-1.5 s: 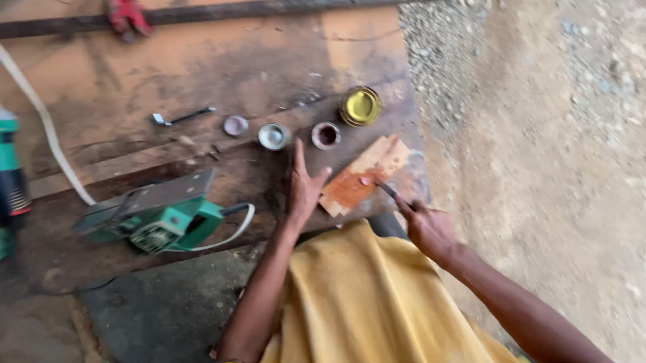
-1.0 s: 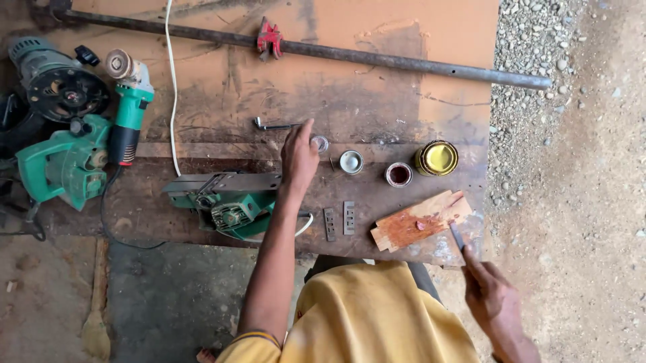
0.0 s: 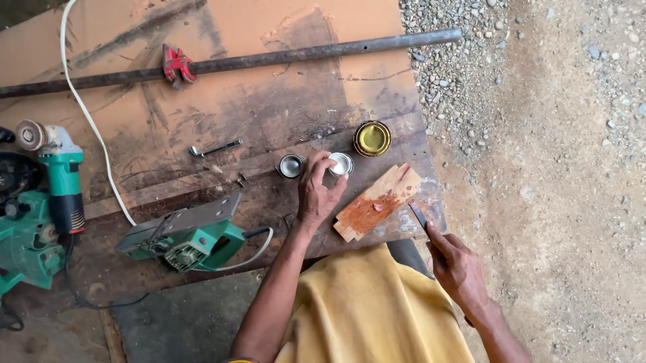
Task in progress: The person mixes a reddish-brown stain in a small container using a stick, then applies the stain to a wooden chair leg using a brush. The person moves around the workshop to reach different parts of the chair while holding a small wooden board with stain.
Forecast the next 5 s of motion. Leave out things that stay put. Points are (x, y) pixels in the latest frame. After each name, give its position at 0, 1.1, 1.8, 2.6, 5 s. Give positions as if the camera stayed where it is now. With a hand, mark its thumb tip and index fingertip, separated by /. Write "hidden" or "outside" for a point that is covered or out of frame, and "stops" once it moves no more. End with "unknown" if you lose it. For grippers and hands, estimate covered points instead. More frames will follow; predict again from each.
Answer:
chisel with dark handle: (442, 257) (431, 264) (402, 236) (380, 220) hidden
small tin with yellow label: (292, 167) (292, 167) (324, 190) (323, 194) (321, 212)
small round metal lid: (291, 166) (291, 166) (323, 188) (323, 192) (307, 176)
left hand: (343, 177)/(332, 162) (323, 178)/(316, 145) (330, 205)/(322, 180) (330, 204)/(323, 182) (342, 211)/(318, 197)
right hand: (430, 246)/(427, 225) (418, 249)/(414, 227) (369, 223)/(358, 202) (366, 218)/(355, 201) unknown

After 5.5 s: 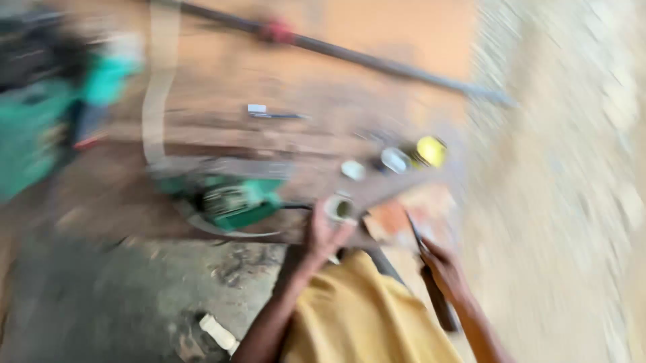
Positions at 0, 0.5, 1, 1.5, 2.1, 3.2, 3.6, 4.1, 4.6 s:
chisel with dark handle: (432, 277) (446, 263) (439, 251) (466, 255) (468, 259) (461, 267) (435, 250) (453, 271) (459, 274)
small tin with yellow label: (340, 210) (350, 228) (362, 232) (365, 232) (364, 232) (368, 229) (369, 230) (379, 238) (381, 228)
left hand: (352, 218)/(337, 196) (359, 239)/(342, 214) (372, 246)/(354, 220) (377, 244)/(355, 219) (375, 244)/(355, 218) (373, 243)/(361, 214) (372, 241)/(365, 214) (379, 249)/(380, 221) (388, 243)/(378, 214)
right hand: (425, 248)/(420, 233) (437, 250)/(430, 229) (436, 250)/(425, 229) (449, 241)/(440, 220) (447, 249)/(433, 225) (416, 263)/(399, 238) (391, 250)/(393, 237) (416, 264)/(401, 251) (429, 259)/(424, 247)

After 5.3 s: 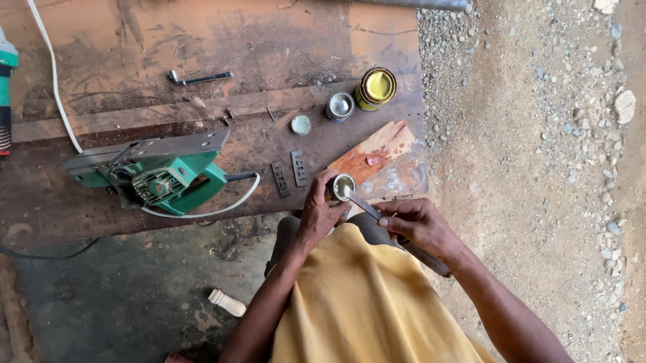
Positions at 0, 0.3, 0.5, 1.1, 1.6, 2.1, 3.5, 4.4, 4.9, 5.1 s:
chisel with dark handle: (402, 236) (418, 212) (430, 199) (424, 195) (427, 198) (413, 222) (404, 229) (415, 215) stops
small tin with yellow label: (341, 188) (327, 185) (317, 187) (320, 186) (312, 176) (266, 131) (269, 134) stops
small round metal lid: (301, 124) (301, 124) (301, 124) (301, 124) (301, 124) (301, 124) (264, 125) hidden hidden hidden
left hand: (349, 202)/(336, 172) (340, 198)/(322, 172) (332, 198)/(312, 175) (335, 198)/(314, 174) (327, 187)/(305, 162) (281, 138)/(249, 119) (271, 135)/(253, 122) (284, 141)/(269, 116) (278, 137)/(262, 116) (282, 138)/(261, 112)
right hand: (379, 223)/(370, 210) (400, 198)/(395, 185) (409, 184)/(398, 170) (412, 190)/(392, 169) (419, 189)/(401, 171) (400, 205)/(392, 189) (392, 217)/(386, 198) (399, 203)/(395, 188) (400, 205)/(397, 189) (407, 206)/(402, 190)

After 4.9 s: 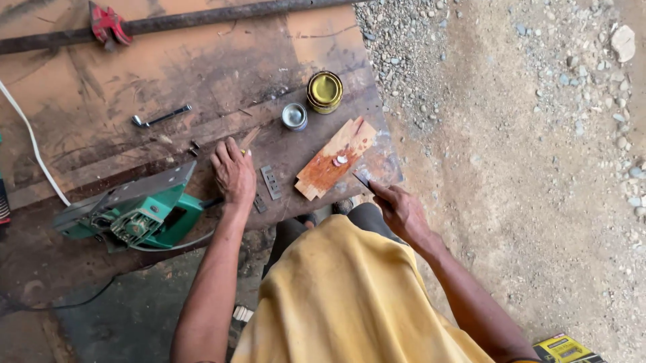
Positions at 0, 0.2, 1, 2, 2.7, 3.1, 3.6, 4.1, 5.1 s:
chisel with dark handle: (396, 207) (396, 207) (409, 193) (388, 193) (392, 193) (394, 203) (373, 225) (391, 216) (398, 215)
small stained wooden board: (335, 158) (335, 158) (282, 215) (302, 230) (302, 232) (306, 229) (306, 227) (311, 228) (315, 254)
left hand: (251, 157)/(230, 141) (253, 158)/(226, 138) (266, 200)/(251, 166) (270, 183)/(296, 184) (273, 183)/(297, 185) (274, 181)/(285, 183) (271, 182)/(310, 180) (272, 185)/(303, 179) (269, 219)/(294, 207)
right hand: (377, 201)/(371, 186) (384, 200)/(376, 186) (376, 201)/(353, 184) (340, 227)/(321, 210) (346, 228)/(326, 211) (344, 228)/(327, 220) (355, 233)/(320, 219) (357, 230)/(327, 221) (358, 244)/(326, 236)

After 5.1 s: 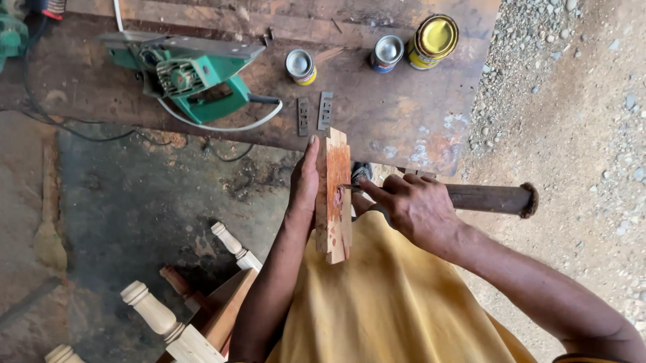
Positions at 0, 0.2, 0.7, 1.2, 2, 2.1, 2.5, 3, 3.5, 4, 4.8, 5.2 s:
chisel with dark handle: (446, 196) (431, 210) (365, 253) (286, 296) (149, 239) (137, 224) (73, 199) outside outside outside outside outside
small stained wooden board: (335, 196) (325, 203) (284, 252) (245, 272) (139, 262) (131, 257) (99, 253) (49, 241) outside outside outside outside
left hand: (309, 139)/(336, 141) (303, 147)/(313, 146) (248, 204)/(279, 200) (195, 244)/(221, 230) (92, 250)/(113, 225) (85, 246)/(104, 220) (54, 246)/(70, 222) (10, 234)/(20, 215) outside outside outside outside
right hand: (388, 205)/(361, 181) (369, 219)/(345, 196) (328, 259)/(294, 245) (264, 299)/(230, 293) (156, 252)/(124, 260) (144, 240)/(116, 247) (92, 238)/(76, 247) (20, 228)/(8, 237) outside outside outside outside

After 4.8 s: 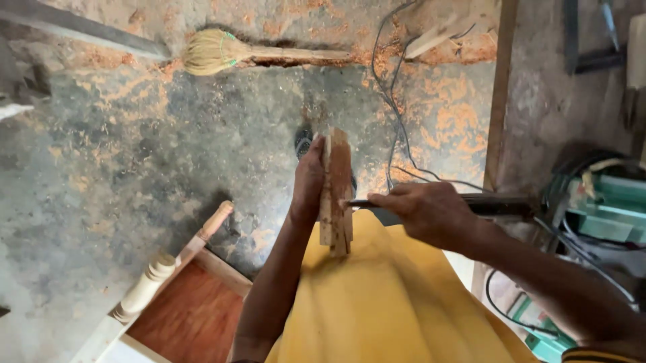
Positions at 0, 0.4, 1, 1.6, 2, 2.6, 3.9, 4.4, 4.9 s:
chisel with dark handle: (444, 205) (374, 135) (362, 60) outside outside outside outside outside outside
small stained wooden board: (337, 194) (303, 124) (281, 61) outside outside outside outside outside outside
left hand: (316, 140)/(337, 146) (273, 63)/(317, 68) outside outside outside outside outside outside outside
right hand: (398, 212)/(372, 198) (358, 140)/(325, 109) (347, 72)/(308, 47) outside outside outside outside outside outside

